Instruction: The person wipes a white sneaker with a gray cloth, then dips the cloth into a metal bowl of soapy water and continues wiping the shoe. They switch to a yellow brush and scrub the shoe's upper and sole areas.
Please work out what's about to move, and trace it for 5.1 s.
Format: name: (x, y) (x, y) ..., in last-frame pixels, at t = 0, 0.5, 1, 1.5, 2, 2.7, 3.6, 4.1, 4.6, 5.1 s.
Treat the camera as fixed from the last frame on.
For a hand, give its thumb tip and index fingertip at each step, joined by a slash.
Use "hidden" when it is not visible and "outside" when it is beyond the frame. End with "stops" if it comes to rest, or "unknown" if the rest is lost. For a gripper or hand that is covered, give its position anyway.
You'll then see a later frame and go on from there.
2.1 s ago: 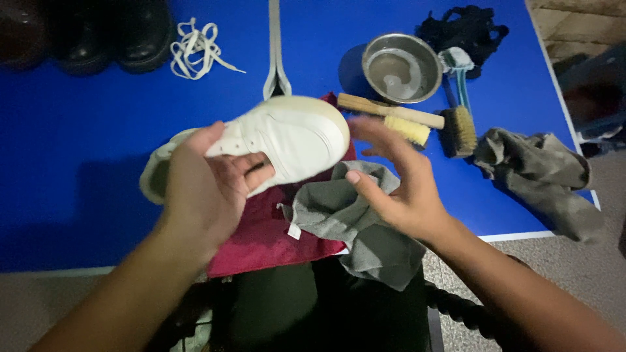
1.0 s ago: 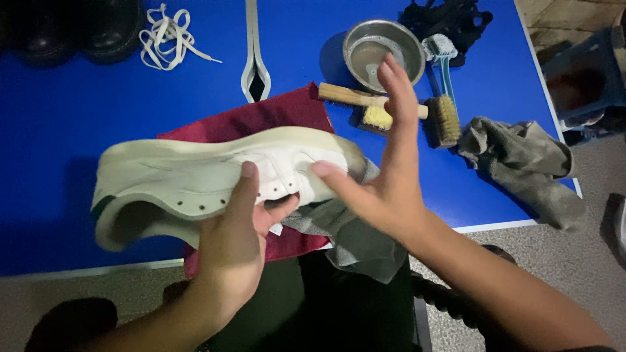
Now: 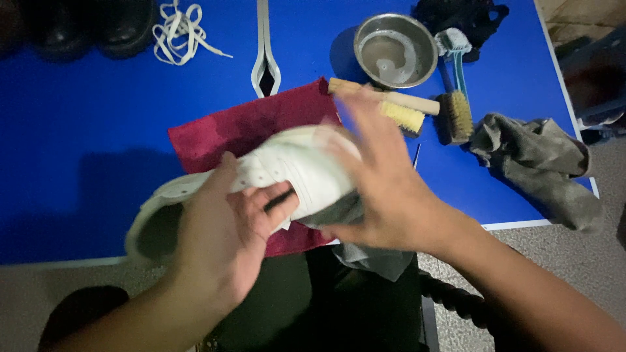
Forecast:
white sneaker: (246, 181) (215, 168) (236, 192) (215, 177) (190, 126) (195, 194) (206, 124) (314, 196) (312, 163) (290, 177)
light gray cloth: (362, 240) (349, 211) (344, 220) (321, 198) (311, 193) (332, 226) (365, 243) stops
left hand: (229, 154)/(260, 151) (185, 144)/(213, 137) (241, 163)/(266, 153) (212, 142)/(251, 134) (129, 109)/(185, 116) (280, 185)/(260, 148) (192, 114)/(208, 92) (226, 129)/(306, 121) (285, 182)/(269, 152) (281, 162)/(272, 167)
right hand: (315, 228)/(322, 137) (358, 197)/(347, 179) (345, 167)/(365, 170) (306, 202)/(291, 179) (294, 232)/(284, 209) (317, 197)/(306, 175) (351, 159)/(351, 123) (358, 268)/(358, 138) (360, 181)/(367, 114) (351, 154)/(350, 122)

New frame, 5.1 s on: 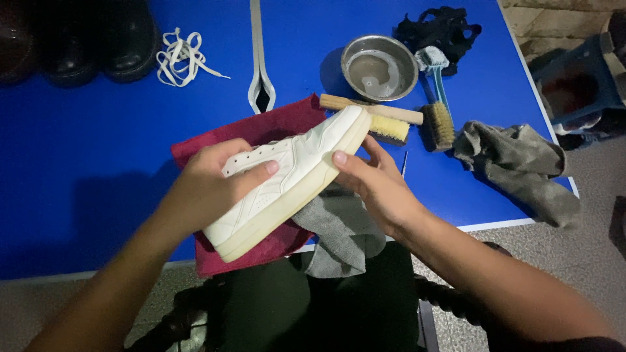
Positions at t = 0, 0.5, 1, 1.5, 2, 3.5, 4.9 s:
white sneaker: (284, 181) (297, 182) (274, 147) (255, 145) (212, 138) (237, 165) (223, 137)
yellow-bristled block brush: (389, 129) (389, 129) (387, 124) (381, 127) (371, 132) (372, 75) (391, 29)
left hand: (274, 168)/(267, 173) (308, 212)/(265, 196) (304, 190)/(249, 212) (278, 189)/(236, 189) (254, 169)/(240, 163) (229, 180)/(249, 179) (249, 135)/(223, 146)
right hand: (337, 157)/(337, 130) (347, 173)/(339, 115) (384, 124)/(408, 90) (384, 141)/(395, 122) (373, 145)/(364, 108) (359, 75)/(386, 41) (377, 57)/(411, 22)

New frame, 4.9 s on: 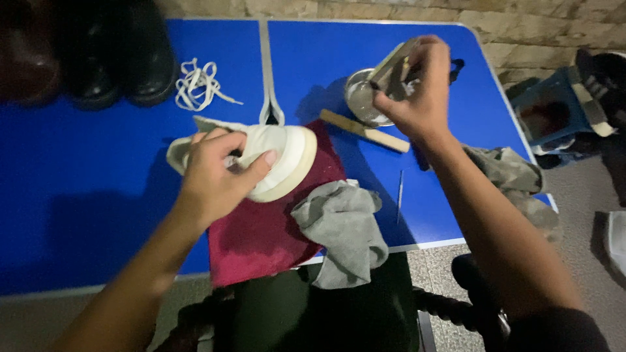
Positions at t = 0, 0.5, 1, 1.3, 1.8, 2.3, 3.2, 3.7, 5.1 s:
white sneaker: (249, 158) (253, 165) (252, 168) (250, 167) (238, 179) (236, 178) (237, 176) (243, 175) (258, 171)
yellow-bristled block brush: (393, 70) (374, 108) (338, 153) (342, 161) (331, 188) (334, 172) (332, 173) (334, 183) (333, 197)
left hand: (272, 157)/(248, 166) (287, 206)/(257, 150) (294, 203)/(302, 147) (301, 196)/(310, 146) (303, 214)/(308, 161) (304, 211)/(305, 162) (311, 213)/(305, 162) (304, 211)/(306, 159) (309, 198)/(300, 153)
right hand: (382, 92)/(411, 66) (362, 135)/(399, 94) (333, 197)/(350, 140) (332, 202)/(356, 145) (330, 227)/(336, 177) (331, 202)/(343, 156) (326, 206)/(336, 156) (335, 225)/(342, 167) (332, 245)/(340, 186)

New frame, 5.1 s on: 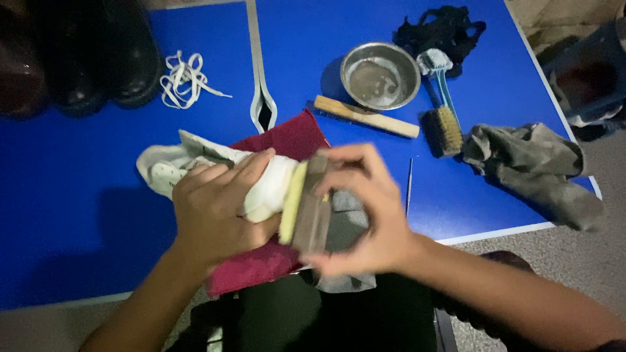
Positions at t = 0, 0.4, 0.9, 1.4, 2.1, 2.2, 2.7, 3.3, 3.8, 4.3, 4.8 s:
white sneaker: (223, 178) (216, 173) (212, 182) (211, 183) (212, 182) (210, 179) (216, 179) (213, 180) (210, 187) (210, 183) (214, 182)
yellow-bristled block brush: (306, 205) (299, 215) (316, 170) (304, 209) (308, 194) (309, 190) (310, 205) (303, 210) (314, 183) (311, 184) (300, 214)
left hand: (288, 203)/(271, 152) (282, 214)/(277, 151) (290, 215)/(281, 157) (295, 224)/(285, 161) (282, 216)/(280, 156) (282, 219)/(279, 157) (298, 234)/(294, 170) (293, 217)/(278, 156) (279, 214)/(274, 158) (279, 207)/(270, 153) (294, 221)/(275, 155)
right hand: (307, 263)/(315, 191) (298, 276)/(300, 207) (306, 208)/(347, 152) (311, 264)/(340, 198) (312, 237)/(346, 187) (303, 231)/(344, 183) (314, 253)/(342, 199) (306, 266)/(340, 207) (314, 225)/(352, 188) (304, 229)/(347, 189) (305, 276)/(341, 211)

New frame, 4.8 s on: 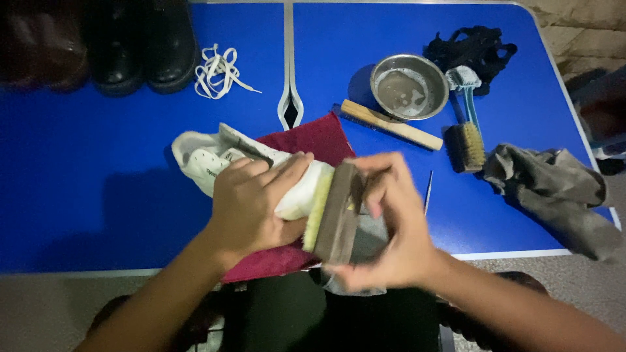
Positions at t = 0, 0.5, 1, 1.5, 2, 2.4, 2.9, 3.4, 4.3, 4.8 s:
white sneaker: (252, 174) (263, 181) (257, 176) (238, 186) (240, 189) (241, 185) (259, 182) (276, 183) (252, 181) (251, 181)
yellow-bristled block brush: (334, 213) (363, 167) (341, 208) (334, 201) (349, 175) (343, 185) (354, 176) (365, 189) (341, 211) (350, 186)
left hand: (322, 221)/(312, 156) (315, 221)/(323, 166) (324, 226)/(318, 164) (298, 222)/(309, 162) (309, 217)/(305, 163) (307, 218)/(307, 161) (320, 213)/(318, 166) (326, 226)/(320, 174) (315, 234)/(315, 173) (308, 227)/(317, 174)
right hand: (333, 272)/(373, 216) (358, 200)/(399, 168) (350, 278)/(373, 196) (332, 250)/(372, 208) (334, 206)/(383, 180) (339, 220)/(378, 186) (350, 217)/(389, 182) (377, 242)/(406, 185) (340, 253)/(376, 205) (344, 221)/(382, 189)

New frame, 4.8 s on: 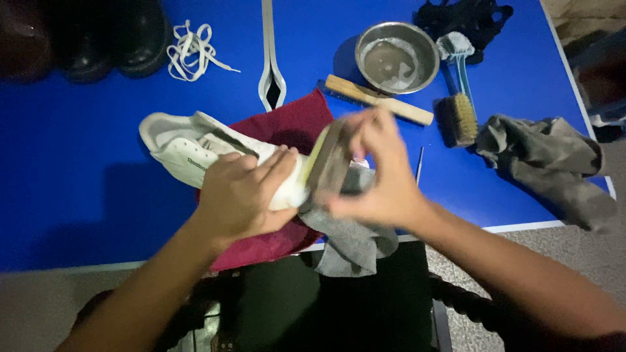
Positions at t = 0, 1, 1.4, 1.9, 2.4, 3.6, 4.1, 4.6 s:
white sneaker: (225, 161) (223, 154) (232, 157) (260, 171) (235, 172) (216, 172) (208, 175) (212, 175)
yellow-bristled block brush: (328, 161) (308, 203) (321, 182) (340, 158) (331, 186) (319, 180) (313, 167) (326, 161)
left hand: (292, 206)/(296, 150) (297, 204)/(278, 135) (292, 189)/(280, 149) (306, 219)/(298, 163) (297, 210)/(295, 154) (288, 211)/(288, 150) (293, 210)/(287, 153) (294, 206)/(287, 154)
right hand: (323, 200)/(362, 162) (307, 261)/(348, 205) (328, 231)/(366, 179) (351, 184)/(374, 149) (331, 241)/(374, 186) (319, 228)/(353, 178) (312, 211)/(348, 171) (317, 199)/(364, 164)

